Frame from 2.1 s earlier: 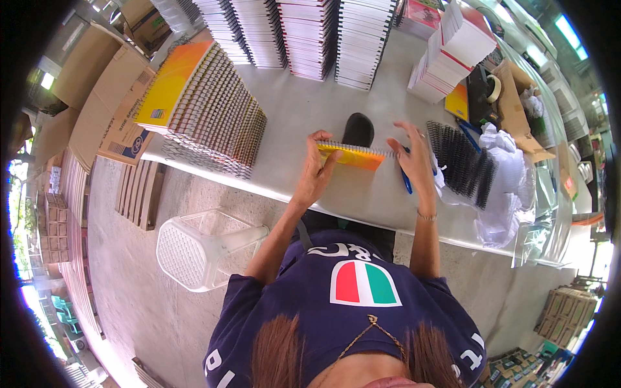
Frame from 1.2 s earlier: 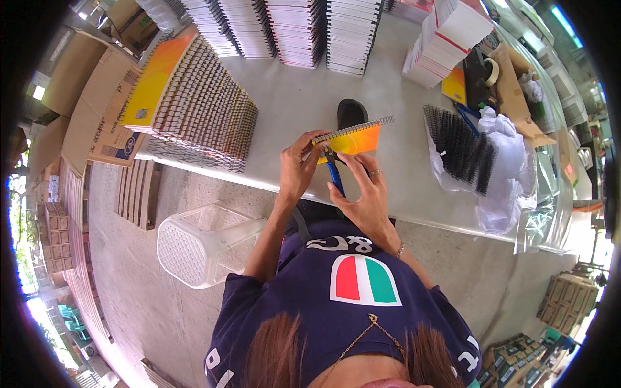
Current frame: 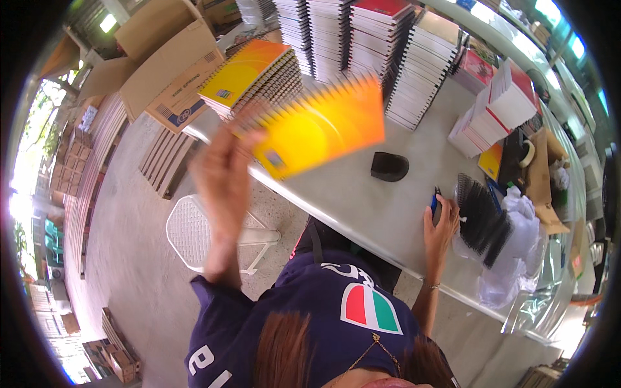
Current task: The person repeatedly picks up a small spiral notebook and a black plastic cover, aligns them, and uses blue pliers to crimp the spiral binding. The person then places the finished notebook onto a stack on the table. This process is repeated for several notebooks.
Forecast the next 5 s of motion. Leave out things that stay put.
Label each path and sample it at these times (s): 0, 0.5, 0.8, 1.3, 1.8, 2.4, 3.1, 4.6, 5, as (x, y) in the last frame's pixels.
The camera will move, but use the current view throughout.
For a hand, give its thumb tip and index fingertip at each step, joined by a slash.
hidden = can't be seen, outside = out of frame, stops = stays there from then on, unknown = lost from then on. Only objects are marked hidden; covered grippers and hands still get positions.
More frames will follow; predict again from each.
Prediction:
yellow-orange spiral notebook: (318, 127) (188, 46) (239, 71) (251, 75) (241, 68) stops
yellow-orange spiral notebook: (491, 160) (491, 160) (491, 160) (491, 160) (494, 159) (523, 175) (404, 196) (384, 189) (385, 189)
black spiral coil: hidden hidden hidden hidden hidden hidden (497, 249) (414, 215) (411, 209)
left hand: (263, 131)/(257, 109) outside (278, 31)/(293, 45) (280, 45)/(293, 49) (349, 197)/(374, 190) (430, 198)/(439, 194) (376, 193)/(387, 187) (397, 212)/(389, 196) (399, 209)/(392, 193)
right hand: (429, 210)/(441, 196) (426, 209)/(438, 196) (428, 210)/(440, 197) (429, 209)/(440, 197) (483, 169)/(489, 160) (522, 194)/(523, 190) (493, 258)/(496, 266) (406, 216)/(413, 211) (406, 217)/(411, 210)

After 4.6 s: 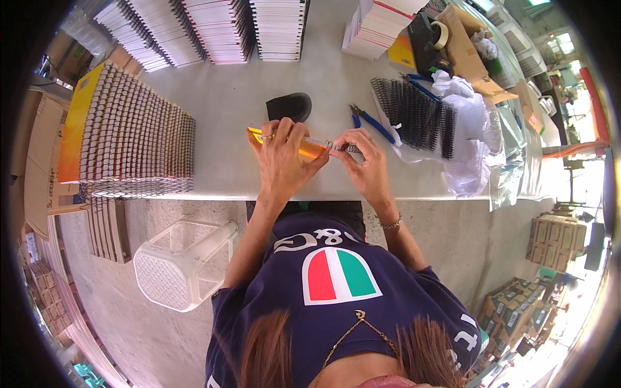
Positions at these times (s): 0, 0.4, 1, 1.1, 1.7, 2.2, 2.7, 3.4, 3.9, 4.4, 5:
yellow-orange spiral notebook: (289, 144) (290, 142) (291, 140) (284, 144) (258, 147) (258, 146) (252, 147) (266, 150) (269, 150) (276, 148) (287, 137)
black plastic piece: (289, 107) (289, 107) (289, 107) (289, 107) (306, 146) (301, 143) (292, 151) (282, 131) (276, 133) (286, 120) (286, 120)
blue-handled pliers: (365, 119) (365, 119) (365, 119) (365, 119) (365, 119) (365, 119) (365, 119) (365, 119) (365, 119) (365, 119) (378, 127)
black spiral coil: (342, 147) (334, 143) (330, 140) (331, 146) (316, 162) (309, 166) (310, 169) (302, 161) (288, 154) (282, 141) (290, 124)
left hand: (321, 152)/(304, 141) (323, 148)/(305, 136) (299, 143)/(273, 121) (294, 146)/(265, 125) (279, 154)/(239, 127) (278, 156)/(240, 127) (281, 161)/(232, 114) (282, 159)/(249, 112) (260, 150)/(253, 121) (262, 142)/(255, 127) (269, 142)/(264, 125)
right hand: (333, 153)/(338, 144) (334, 154)/(336, 144) (333, 144)/(334, 139) (330, 143)/(331, 137) (333, 152)/(314, 139) (311, 166)/(303, 154) (303, 159)/(296, 139) (296, 152)/(292, 138) (297, 154)/(294, 144) (299, 122)/(305, 99) (373, 122)/(381, 105)

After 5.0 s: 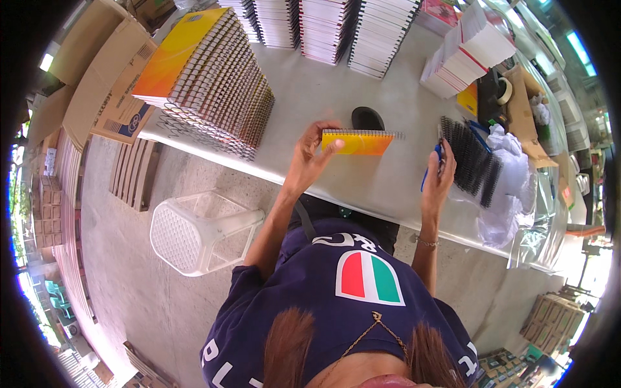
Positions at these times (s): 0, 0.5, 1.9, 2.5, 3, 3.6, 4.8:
yellow-orange spiral notebook: (357, 144) (360, 146) (341, 135) (164, 50) (156, 67) (194, 35) (194, 35)
blue-handled pliers: (436, 159) (357, 169) (398, 157) (412, 154) (419, 162) stops
black spiral coil: (363, 133) (365, 137) (344, 116) (139, 36) hidden hidden hidden
left hand: (340, 142)/(338, 126) (342, 145)/(345, 133) (307, 145)/(308, 124) (123, 60)/(122, 58) (116, 95)/(120, 83) (208, 195)/(210, 197) (399, 172)/(414, 161)
right hand: (432, 154)/(442, 141) (350, 182)/(358, 155) (392, 165)/(394, 150) (408, 158)/(412, 143) (457, 124)/(457, 116) (460, 97)/(472, 100) (461, 96)/(477, 102)

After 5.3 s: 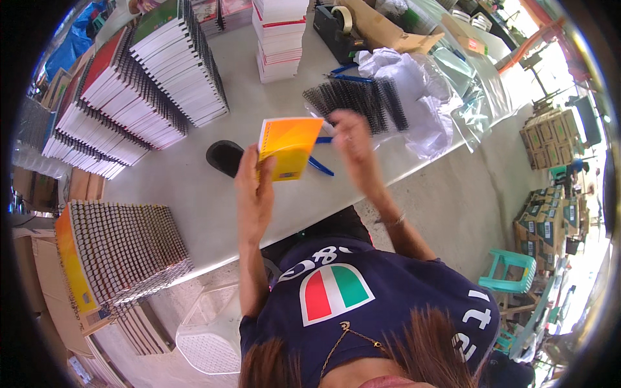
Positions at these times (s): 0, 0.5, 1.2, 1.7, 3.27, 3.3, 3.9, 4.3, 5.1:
yellow-orange spiral notebook: (287, 148) (234, 204) (234, 202) (232, 203) (219, 201) stops
black plastic piece: (225, 157) (225, 157) (225, 157) (225, 157) (228, 158) (229, 157) (247, 159) (240, 163) (229, 146)
black spiral coil: hidden (406, 107) (286, 160) (276, 178) (275, 176) (274, 175) (277, 182) (270, 181) (258, 182)
left hand: (273, 162)/(271, 147) (246, 203)/(239, 191) (275, 189)/(247, 188) (272, 190)/(246, 186) (239, 195)/(201, 193) (239, 194)/(200, 192) (237, 193)/(200, 192) (232, 195)/(194, 191) (225, 198)/(186, 183)
right hand: (336, 136)/(339, 117) (417, 108)/(419, 109) (291, 166)/(288, 157) (279, 180)/(275, 174) (246, 173)/(223, 159) (247, 174)/(224, 158) (263, 170)/(255, 160) (250, 172)/(247, 164) (239, 161)/(242, 144)

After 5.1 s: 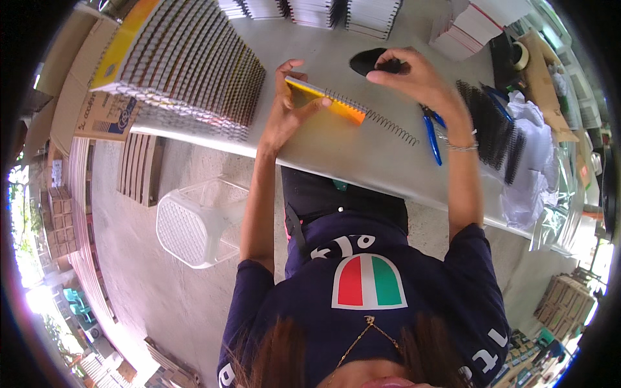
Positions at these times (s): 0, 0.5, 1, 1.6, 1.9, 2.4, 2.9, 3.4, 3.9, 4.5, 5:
yellow-orange spiral notebook: (327, 101) (330, 101) (327, 100) (342, 96) (349, 103) (355, 97) (357, 104) (357, 101) (355, 102) (356, 99) (351, 106)
black plastic piece: (376, 63) (347, 82) (324, 72) (350, 53) stops
blue-handled pliers: (431, 128) (431, 128) (431, 128) (431, 128) (432, 124) (394, 124) (383, 136) (386, 130) (381, 131) (352, 142) (367, 151)
black spiral coil: (372, 115) (356, 100) (344, 99) (353, 83) (357, 81) (361, 84) (364, 89) (366, 93) (356, 87) (356, 87) (350, 90)
left hand: (331, 104)/(301, 65) (321, 93)/(309, 69) (319, 96)/(304, 65) (326, 93)/(315, 82) (323, 93)/(316, 87) (336, 102)/(325, 93) (329, 111)/(322, 106) (340, 123)/(337, 109) (337, 118)/(330, 110) (329, 124)/(327, 108) (327, 127)/(323, 113)
right hand: (372, 83)/(382, 73) (356, 86)/(359, 85) (332, 86)/(341, 80) (414, 106)/(426, 82) (425, 134)/(435, 110) (380, 130)/(392, 98) (375, 137)/(360, 114) (365, 130)/(362, 107) (361, 137)/(357, 115) (352, 152)/(359, 123) (361, 147)/(360, 155)

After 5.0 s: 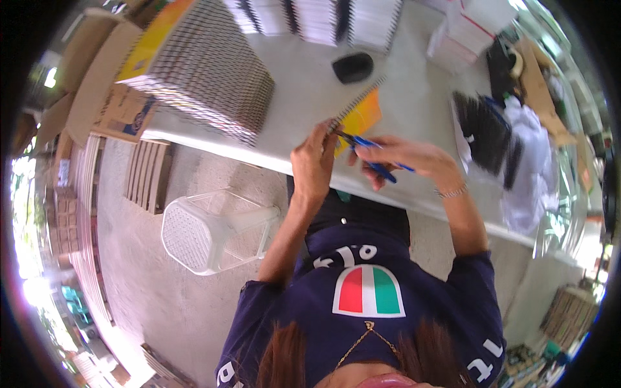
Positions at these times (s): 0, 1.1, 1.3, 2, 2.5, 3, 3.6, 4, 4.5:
yellow-orange spiral notebook: (357, 117) (160, 41) (167, 42) (174, 35) (174, 35) (190, 17) (205, 3) outside outside
blue-handled pliers: (370, 152) (417, 93) (416, 93) (422, 91) (390, 77) (277, 74) (300, 64) (336, 28) (296, 3)
black spiral coil: (357, 101) (176, 23) (183, 30) hidden hidden hidden hidden hidden hidden
stack of yellow spiral notebooks: (203, 71) (203, 71) (203, 71) (203, 71) (203, 71) (227, 59) (253, 43) (256, 47) (244, 43)
left hand: (335, 135)/(331, 122) outside outside outside (204, 136)/(202, 126) (244, 127)/(233, 124) (253, 113)/(245, 107) (256, 107)/(248, 99) (173, 67)/(172, 48)
right hand: (365, 153)/(365, 162) (406, 105)/(414, 86) (405, 105)/(414, 86) (409, 101)/(418, 84) (417, 83)/(385, 74) (292, 82)/(280, 72) (307, 79)/(304, 68) (317, 49)/(329, 29) (291, 27)/outside

